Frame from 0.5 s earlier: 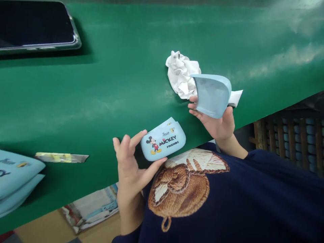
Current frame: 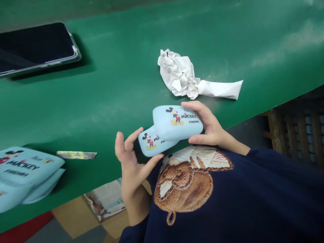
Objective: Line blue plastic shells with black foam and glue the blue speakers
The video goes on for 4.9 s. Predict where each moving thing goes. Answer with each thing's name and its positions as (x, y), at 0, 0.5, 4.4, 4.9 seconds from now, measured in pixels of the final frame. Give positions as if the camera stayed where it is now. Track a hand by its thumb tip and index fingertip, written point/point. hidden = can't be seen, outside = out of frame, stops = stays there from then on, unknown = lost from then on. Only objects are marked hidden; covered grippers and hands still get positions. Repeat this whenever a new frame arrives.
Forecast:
right hand: (188, 144)/(181, 105) (221, 97)/(189, 93) (178, 148)/(157, 128) (179, 151)/(158, 129)

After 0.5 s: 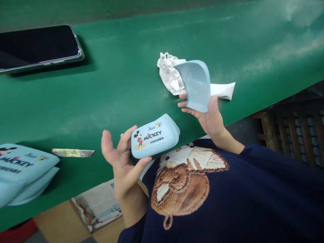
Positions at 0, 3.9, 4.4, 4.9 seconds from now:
stack of blue Mickey shells: hidden (163, 138) (161, 139) (167, 132)
right hand: (214, 93)/(186, 92) (176, 144)/(156, 123) (177, 147)/(158, 124) (186, 146)/(173, 109)

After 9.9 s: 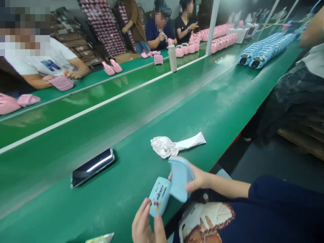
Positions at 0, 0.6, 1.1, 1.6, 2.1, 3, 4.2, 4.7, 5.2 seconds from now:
stack of blue Mickey shells: (180, 179) (196, 157) (197, 155) (174, 190) (177, 182) outside outside stops
left hand: (155, 213)/(148, 205) (165, 206)/(145, 198) (170, 225)/(120, 229) (152, 209)/(142, 199) (150, 228)/(140, 208) outside outside outside outside
right hand: (190, 195)/(170, 158) (192, 174)/(178, 154) (191, 174)/(179, 151) (172, 209)/(149, 197) (171, 207)/(146, 206) (174, 199)/(164, 185) (166, 209)/(158, 205) outside outside

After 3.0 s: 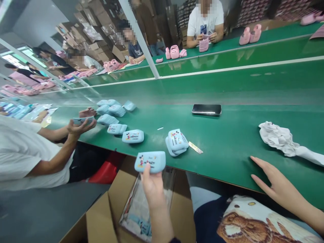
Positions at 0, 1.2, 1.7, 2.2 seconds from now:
stack of blue Mickey shells: (150, 162) (142, 120) stops
stack of blue Mickey shells: (177, 142) (177, 142) (174, 141) (180, 154)
left hand: (147, 160)/(142, 155) (162, 137)/(158, 132) (170, 139)/(163, 136) (180, 163)/(168, 158)
right hand: (252, 175)/(250, 158) (245, 172)/(237, 163) (173, 137)/(175, 131) (179, 161)/(175, 144)

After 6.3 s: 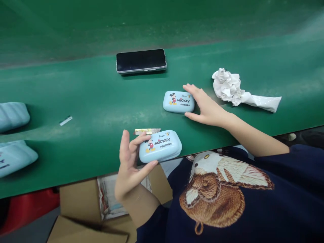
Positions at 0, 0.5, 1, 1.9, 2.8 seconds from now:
stack of blue Mickey shells: (160, 146) (155, 155) (161, 148) (162, 146) (163, 149)
right hand: (186, 116)/(180, 89) (171, 169)/(154, 129) (178, 145)/(172, 98) (171, 158)/(156, 133) (171, 164)/(157, 111)

